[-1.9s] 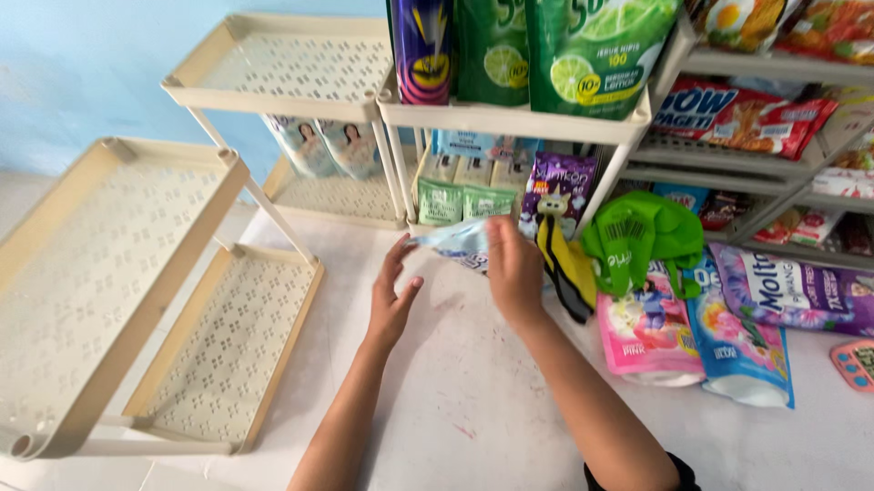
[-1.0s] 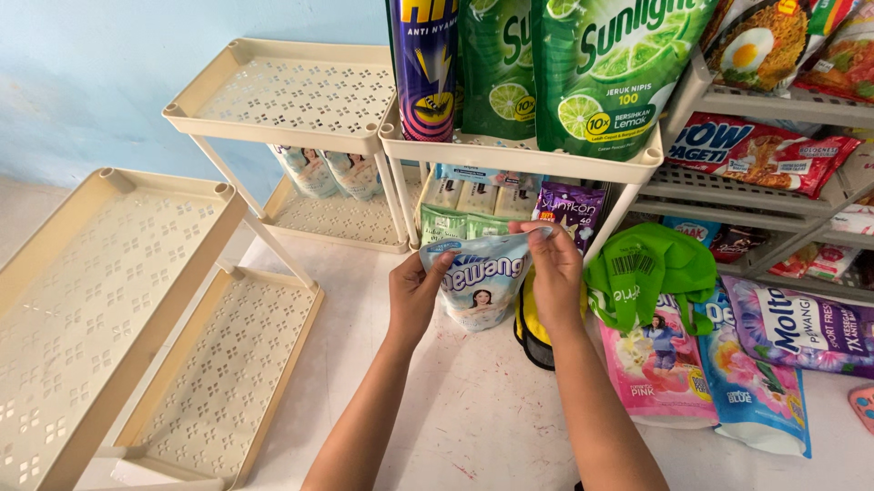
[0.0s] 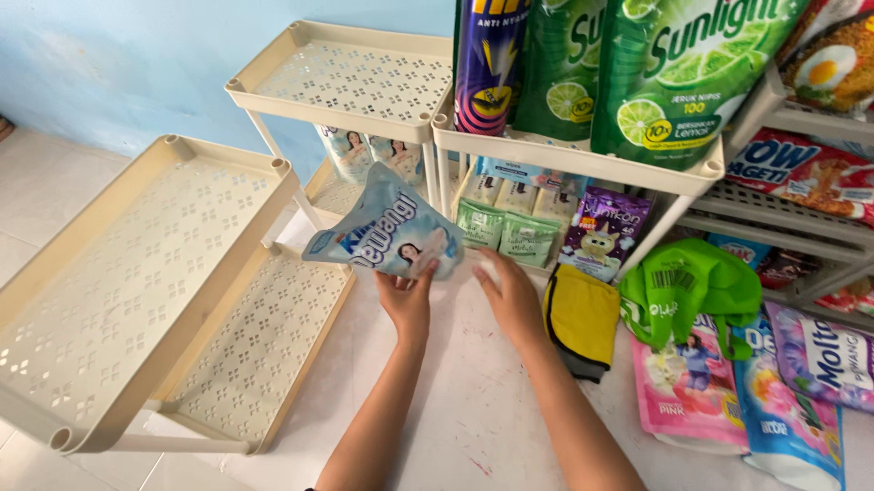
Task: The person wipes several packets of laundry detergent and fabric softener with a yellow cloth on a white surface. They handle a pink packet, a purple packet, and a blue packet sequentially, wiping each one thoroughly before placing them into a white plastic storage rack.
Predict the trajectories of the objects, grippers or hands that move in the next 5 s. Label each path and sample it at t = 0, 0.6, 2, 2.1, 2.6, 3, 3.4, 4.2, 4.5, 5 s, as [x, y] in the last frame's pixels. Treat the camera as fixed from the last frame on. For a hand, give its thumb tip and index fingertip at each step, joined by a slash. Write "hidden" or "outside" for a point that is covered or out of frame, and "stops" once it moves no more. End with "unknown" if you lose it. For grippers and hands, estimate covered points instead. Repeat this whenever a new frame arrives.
light blue fabric softener pouch: [392, 232] [376, 189] [448, 180] [447, 184] [445, 182] [436, 169] stops
pink fabric softener pouch: [690, 382] [690, 382] [690, 382] [690, 382] [690, 382] [690, 382] [690, 382] [653, 369] [638, 387] [478, 376]
left hand: [433, 265]/[393, 250] [409, 209]/[381, 202] [423, 195]/[424, 168] [433, 200]/[436, 188] [434, 203]/[442, 180] [429, 242]/[421, 224] [539, 304]/[542, 295] [624, 375]/[626, 369] [568, 348]/[570, 342] [438, 300]/[452, 296]
right hand: [475, 270]/[483, 249] [464, 301]/[469, 277] [464, 301]/[468, 277] [464, 302]/[468, 278] [468, 298]/[469, 276] [472, 297]/[471, 282] [608, 343]/[610, 329] [664, 432]/[666, 382] [666, 439]/[654, 397] [517, 416]/[485, 388]

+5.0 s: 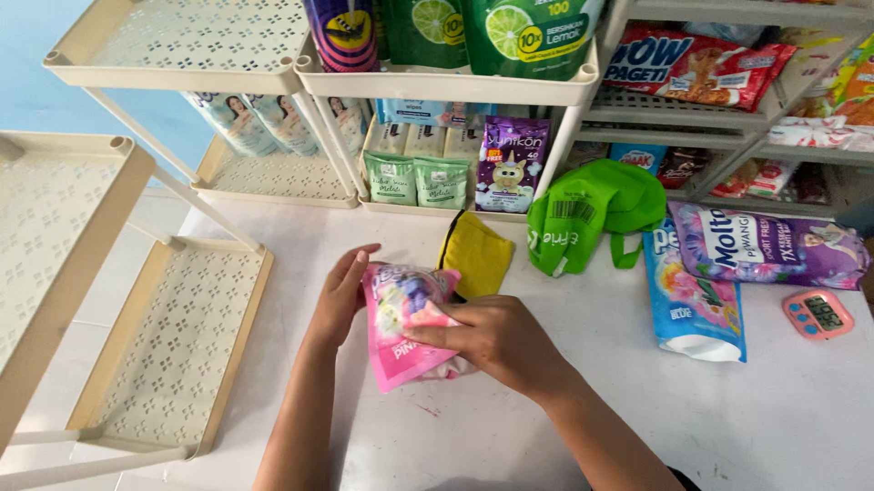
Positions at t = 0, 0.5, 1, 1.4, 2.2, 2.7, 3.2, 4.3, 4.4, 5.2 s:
pink fabric softener pouch: [412, 322] [386, 291] [416, 307] [415, 309] [414, 302] [419, 295] [436, 271] [441, 274] [436, 272] [474, 286]
yellow cloth with dark trim: [474, 256] [470, 261] [426, 273] [391, 269] [401, 275] [414, 331] [471, 278] [478, 265] [451, 265] [516, 279]
left hand: [361, 256]/[379, 250] [329, 261]/[320, 243] [347, 259]/[348, 244] [350, 262]/[350, 258] [347, 263]/[349, 256] [347, 267]/[354, 248] [355, 263]/[354, 264] [356, 269]/[359, 247] [357, 270]/[360, 249] [399, 279]/[405, 257]
right hand: [449, 349]/[411, 330] [446, 318]/[433, 250] [435, 311]/[422, 269] [369, 288]/[368, 250] [376, 295]/[381, 251] [406, 376]/[391, 325] [509, 304]/[462, 280] [434, 276]/[444, 252] [405, 275]/[415, 251] [466, 277]/[485, 260]

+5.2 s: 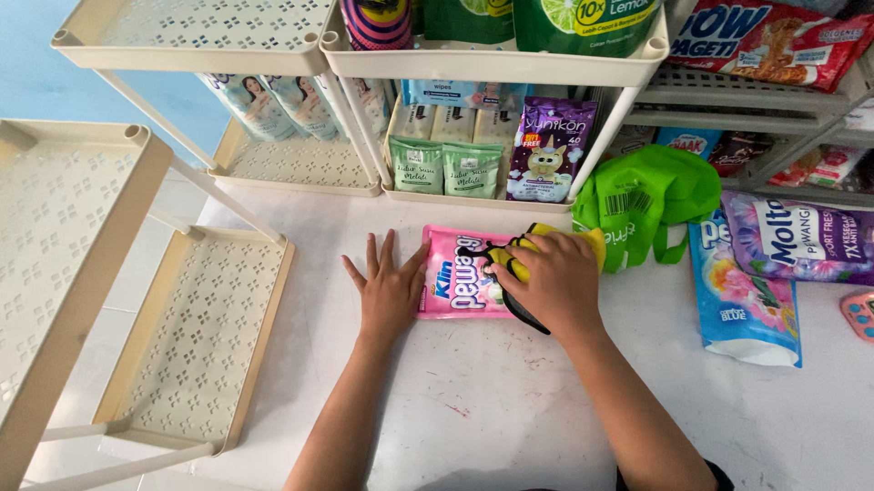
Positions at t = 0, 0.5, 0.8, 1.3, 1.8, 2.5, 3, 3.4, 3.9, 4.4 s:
pink fabric softener pouch: [496, 274] [510, 274] [540, 289] [547, 288] [553, 293] [554, 295] [542, 294] [527, 292] stops
yellow cloth with dark trim: [549, 270] [492, 264] [599, 286] [511, 263] [542, 296] [604, 289] [601, 287] [594, 300] [534, 267] [545, 279]
left hand: [422, 268]/[427, 245] [435, 257]/[440, 224] [466, 268]/[470, 236] [464, 275]/[461, 271] [470, 274]/[476, 239] [476, 286]/[470, 280] [466, 270]/[462, 272] [448, 268]/[443, 272] stops
right hand: [495, 267]/[514, 249] [449, 276]/[462, 246] [542, 284]/[560, 260] [471, 269]/[486, 224] [496, 317]/[509, 272] [560, 284]/[584, 258] [569, 293]/[584, 258] [590, 299]/[589, 264] [525, 276]/[511, 241] [532, 261]/[540, 247]

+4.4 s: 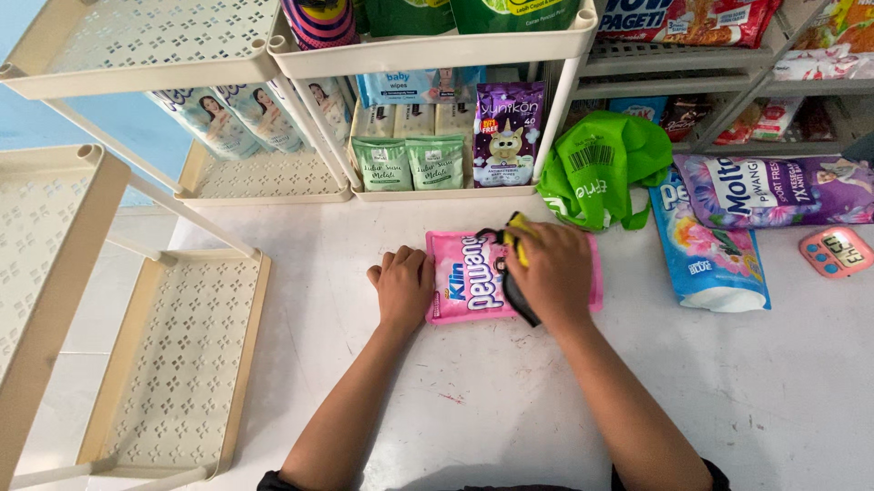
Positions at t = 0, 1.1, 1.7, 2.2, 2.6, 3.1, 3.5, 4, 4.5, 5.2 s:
yellow cloth with dark trim: [523, 259] [535, 255] [506, 261] [484, 259] [521, 258] [485, 265] [552, 260] [511, 269] [521, 258] [556, 233]
right hand: [508, 243]/[514, 229] [512, 239]/[526, 223] [486, 251]/[498, 231] [458, 260]/[467, 230] [498, 242]/[511, 228] [451, 277]/[457, 245] [528, 249]/[540, 235] [482, 276]/[471, 254] [506, 254]/[502, 225] [545, 237]/[546, 207]

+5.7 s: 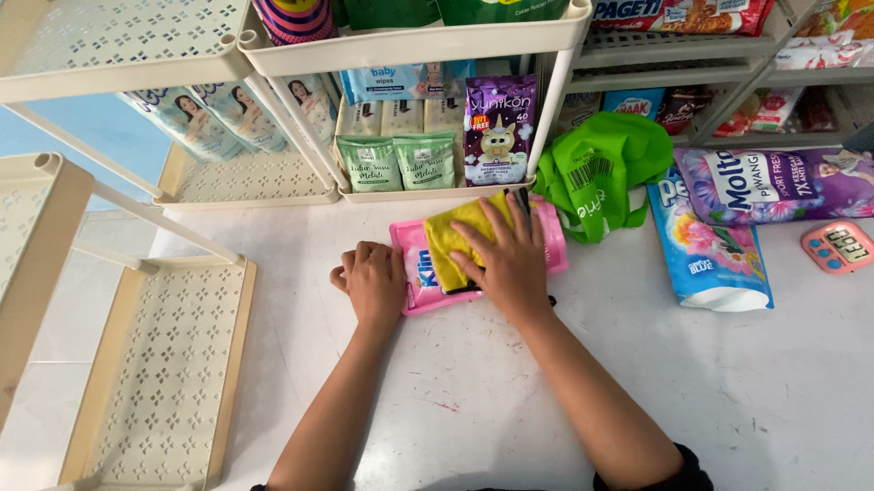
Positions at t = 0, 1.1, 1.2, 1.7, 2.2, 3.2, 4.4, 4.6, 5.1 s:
yellow cloth with dark trim: [474, 241] [524, 224] [493, 235] [532, 214] [466, 249] [539, 208] [519, 220] [478, 250] [534, 219]
left hand: [397, 250]/[394, 258] [403, 250]/[398, 258] [403, 251]/[397, 258] [403, 252]/[397, 256] [403, 253]/[397, 257] [406, 249]/[400, 253] [392, 282]/[405, 286] [424, 284]/[416, 253] [444, 315]/[433, 242]
right hand: [454, 253]/[458, 223] [518, 235]/[504, 204] [479, 250]/[475, 222] [521, 228]/[519, 196] [451, 269]/[441, 236] [535, 215]/[552, 180] [523, 236]/[517, 187] [446, 266]/[455, 226] [528, 221]/[532, 187]

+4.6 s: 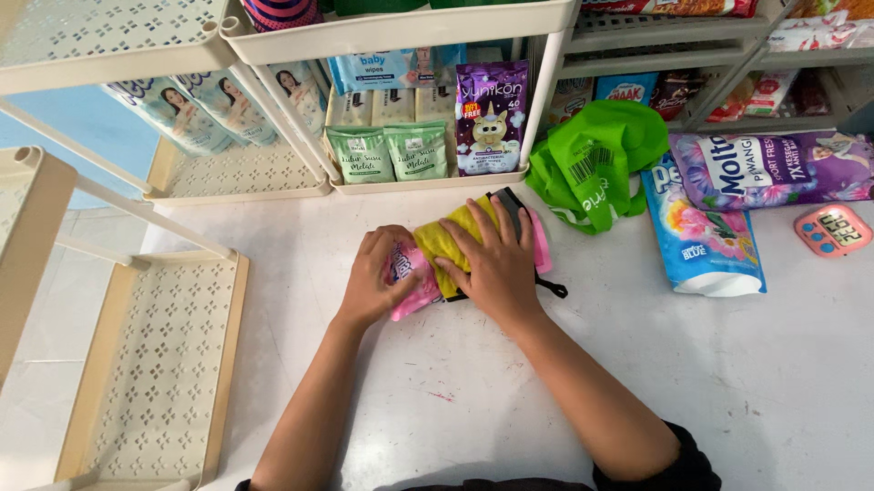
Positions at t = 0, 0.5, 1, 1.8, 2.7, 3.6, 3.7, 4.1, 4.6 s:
yellow cloth with dark trim: [470, 243] [526, 210] [501, 229] [473, 245] [465, 257] [440, 248] [440, 240] [447, 275] [437, 234]
left hand: [415, 277]/[407, 247] [437, 308]/[425, 235] [438, 298]/[409, 219] [436, 298]/[412, 220] [397, 248]/[391, 247] [393, 251]/[389, 248] stops
right hand: [437, 259]/[446, 218] [519, 212]/[523, 178] [480, 228]/[487, 198] [451, 255]/[450, 216] [436, 275]/[431, 240] [413, 255]/[409, 235] [409, 239]/[405, 218] [411, 300]/[410, 272] [400, 226]/[411, 214]

